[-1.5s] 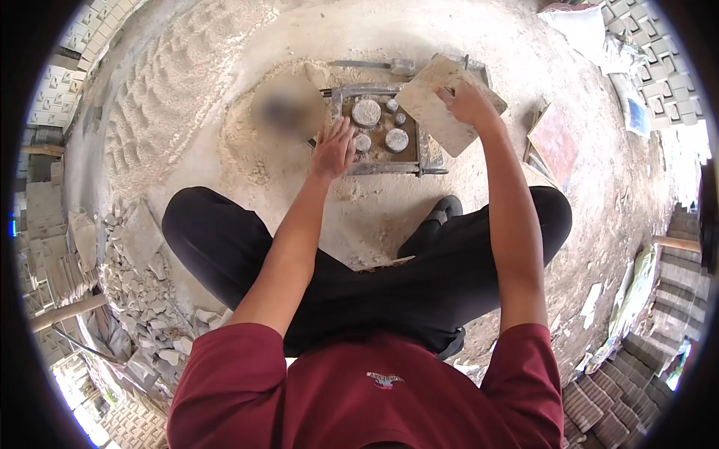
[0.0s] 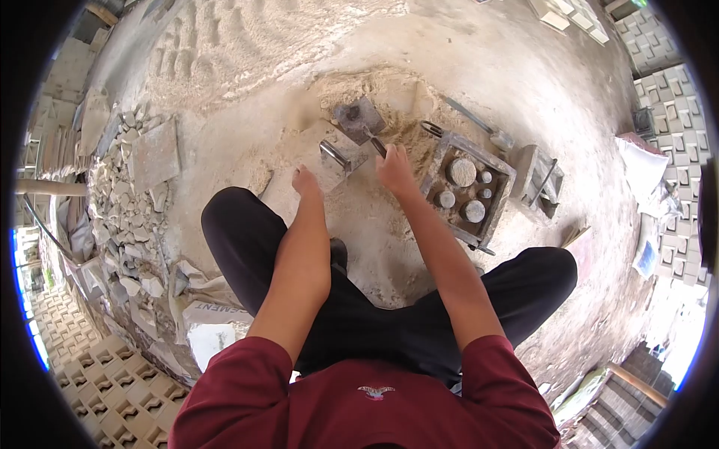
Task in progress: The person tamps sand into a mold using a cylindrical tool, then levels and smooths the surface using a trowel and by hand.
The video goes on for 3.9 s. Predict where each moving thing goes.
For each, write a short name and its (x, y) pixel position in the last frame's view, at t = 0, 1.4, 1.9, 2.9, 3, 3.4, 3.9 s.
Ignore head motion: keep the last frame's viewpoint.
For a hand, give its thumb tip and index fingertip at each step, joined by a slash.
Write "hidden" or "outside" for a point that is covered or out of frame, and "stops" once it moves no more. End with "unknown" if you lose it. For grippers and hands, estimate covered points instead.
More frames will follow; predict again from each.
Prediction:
square plate with a handle: (327, 156) (416, 228) stops
metal trowel with a dark handle: (359, 120) (469, 176) (454, 206) (502, 189) (501, 179) (515, 183) (515, 182)
left hand: (302, 162)/(305, 164) (462, 111)/(445, 97) (473, 153)/(463, 138) (495, 148)/(483, 131) (498, 149)/(485, 129) (482, 134)/(466, 114) (510, 148)/(495, 127)
right hand: (377, 157)/(387, 146) (490, 197)/(482, 216) (484, 216)/(480, 235) (533, 182)/(544, 192) (526, 166)/(541, 175) (534, 169)/(549, 175) (530, 170)/(547, 173)

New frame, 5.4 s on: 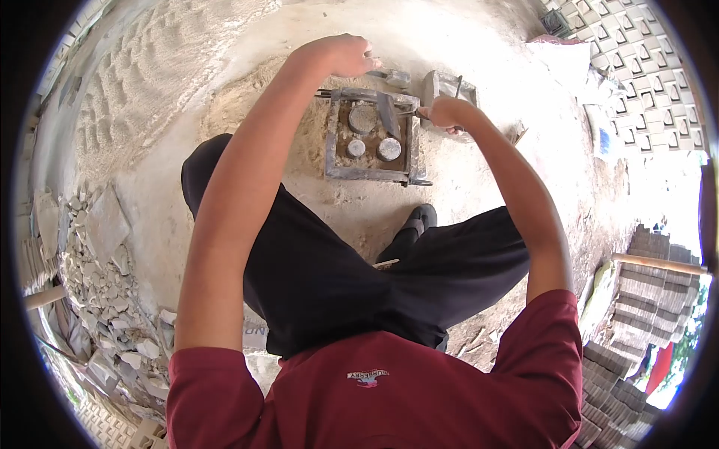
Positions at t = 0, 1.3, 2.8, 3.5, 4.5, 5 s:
metal trowel with a dark handle: (388, 113) (386, 143) (349, 135) (348, 142) (405, 159) (399, 131)
left hand: (376, 64)/(362, 54) (365, 75)/(353, 62) (352, 78)/(340, 67) stops
right hand: (420, 109)/(440, 126) (419, 138)/(434, 162) (402, 154)/(399, 149) (389, 152)/(398, 161) (415, 150)/(444, 145) (432, 114)/(457, 122)

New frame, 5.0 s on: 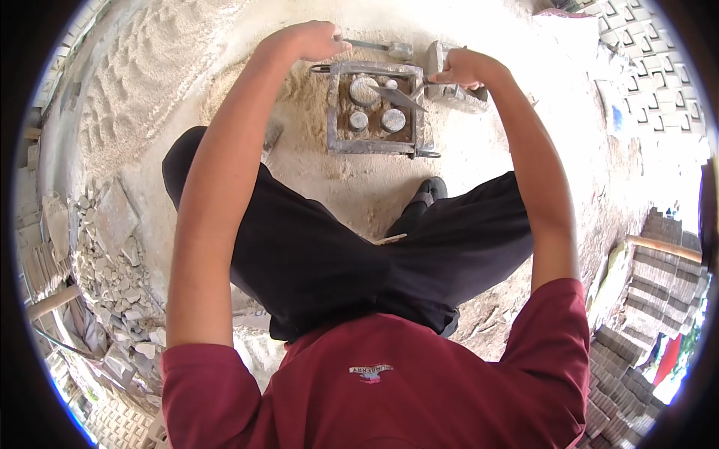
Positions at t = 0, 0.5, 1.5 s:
metal trowel with a dark handle: (399, 98) (334, 23) (267, 124)
left hand: (349, 48)/(336, 41) (303, 24)/(292, 30) (217, 59)/(217, 62)
right hand: (433, 79)/(461, 87) (383, 60)/(396, 61) (263, 96)/(274, 98)

